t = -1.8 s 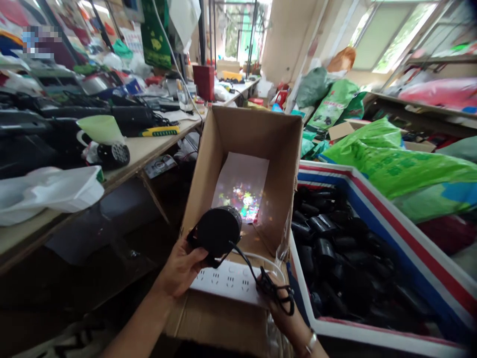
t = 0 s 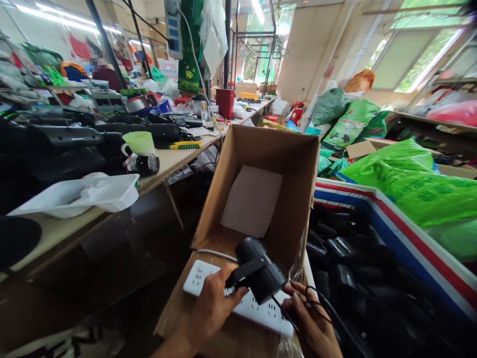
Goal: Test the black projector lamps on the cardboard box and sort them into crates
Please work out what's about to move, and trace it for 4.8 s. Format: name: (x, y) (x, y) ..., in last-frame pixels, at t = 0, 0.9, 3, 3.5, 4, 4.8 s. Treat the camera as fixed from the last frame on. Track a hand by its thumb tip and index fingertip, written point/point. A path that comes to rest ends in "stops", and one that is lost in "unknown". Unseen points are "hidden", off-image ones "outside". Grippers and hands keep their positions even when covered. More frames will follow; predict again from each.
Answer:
black projector lamp: (259, 270) (304, 332) hidden hidden (413, 309) (324, 333)
left hand: (247, 286)/(245, 279) outside/(305, 316) unknown
right hand: (294, 294)/(287, 282) outside/(298, 310) outside/(453, 356) (369, 287)/(371, 290) outside (342, 357)/(358, 321)

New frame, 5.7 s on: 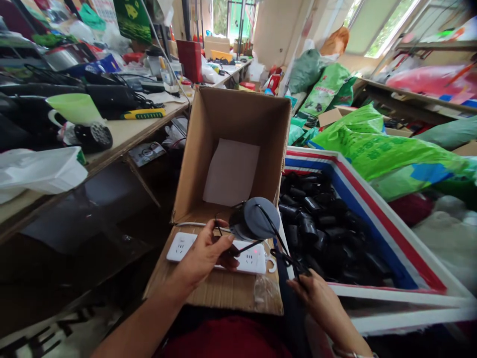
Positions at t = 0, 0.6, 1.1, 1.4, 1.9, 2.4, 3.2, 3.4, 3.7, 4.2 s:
black projector lamp: (254, 220) (236, 210) (234, 207) (231, 218) (230, 221) (231, 223) (236, 223) (241, 224) (249, 226) (275, 248)
left hand: (236, 233)/(226, 226) (218, 228)/(211, 223) (219, 226)/(213, 221) (222, 223)/(217, 217) (216, 224)/(213, 214) (215, 224)/(215, 215) (217, 226)/(213, 217) (221, 226)/(216, 219) (237, 242)/(235, 230) (259, 266)/(247, 235)
right hand: (289, 280)/(296, 293) (250, 251)/(249, 250) (249, 252)/(245, 251) (250, 257)/(244, 257) (250, 253)/(245, 256) (247, 252)/(243, 255) unknown

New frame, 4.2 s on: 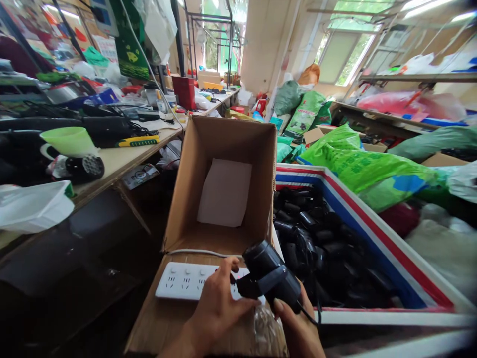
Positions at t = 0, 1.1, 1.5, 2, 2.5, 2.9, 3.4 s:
black projector lamp: (272, 275) (221, 250) (242, 271) (248, 276) (338, 349) outside outside
small yellow-tipped mallet: hidden hidden hidden hidden (411, 357) outside outside
left hand: (256, 299)/(242, 263) (216, 266)/(218, 245) (236, 288)/(235, 262) (242, 284)/(243, 271) outside/(310, 323) outside outside
right hand: (278, 298)/(285, 273) outside/(286, 356) (309, 293)/(304, 293) (293, 275)/(301, 290) outside outside outside

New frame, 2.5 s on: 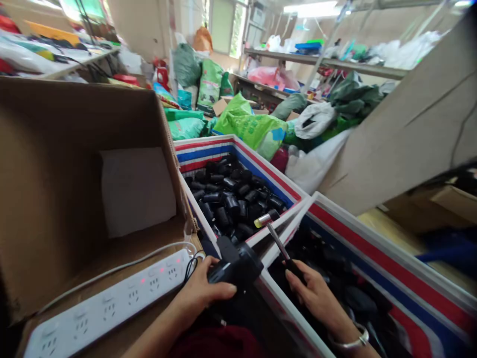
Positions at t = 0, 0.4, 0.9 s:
black projector lamp: (238, 270) (264, 277) (263, 278)
small yellow-tipped mallet: (277, 242) (300, 281) (299, 291)
left hand: (232, 290)/(223, 265) (264, 295)/(252, 272) (264, 299)/(251, 275)
right hand: (287, 275)/(281, 268) (311, 311)/(309, 312) (315, 317)/(305, 292)

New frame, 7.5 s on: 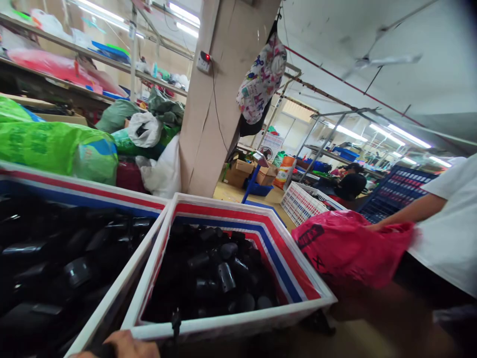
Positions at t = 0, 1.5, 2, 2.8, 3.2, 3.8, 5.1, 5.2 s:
white crate with striped lining: (224, 268) hidden (215, 270) (158, 288) (158, 288) (158, 288) hidden hidden

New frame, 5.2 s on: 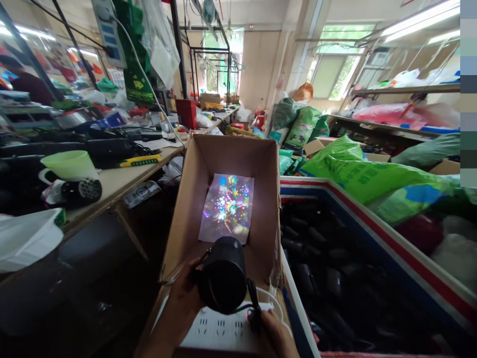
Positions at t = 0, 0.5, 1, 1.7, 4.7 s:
black projector lamp: (224, 274) (226, 275) (227, 275) (228, 277) outside
left hand: (208, 277)/(201, 260) (209, 280)/(201, 259) (212, 280)/(204, 261) (214, 278)/(208, 262) outside
right hand: (258, 324)/(251, 330) (258, 323)/(250, 329) (257, 320)/(250, 327) (257, 321)/(250, 326) outside

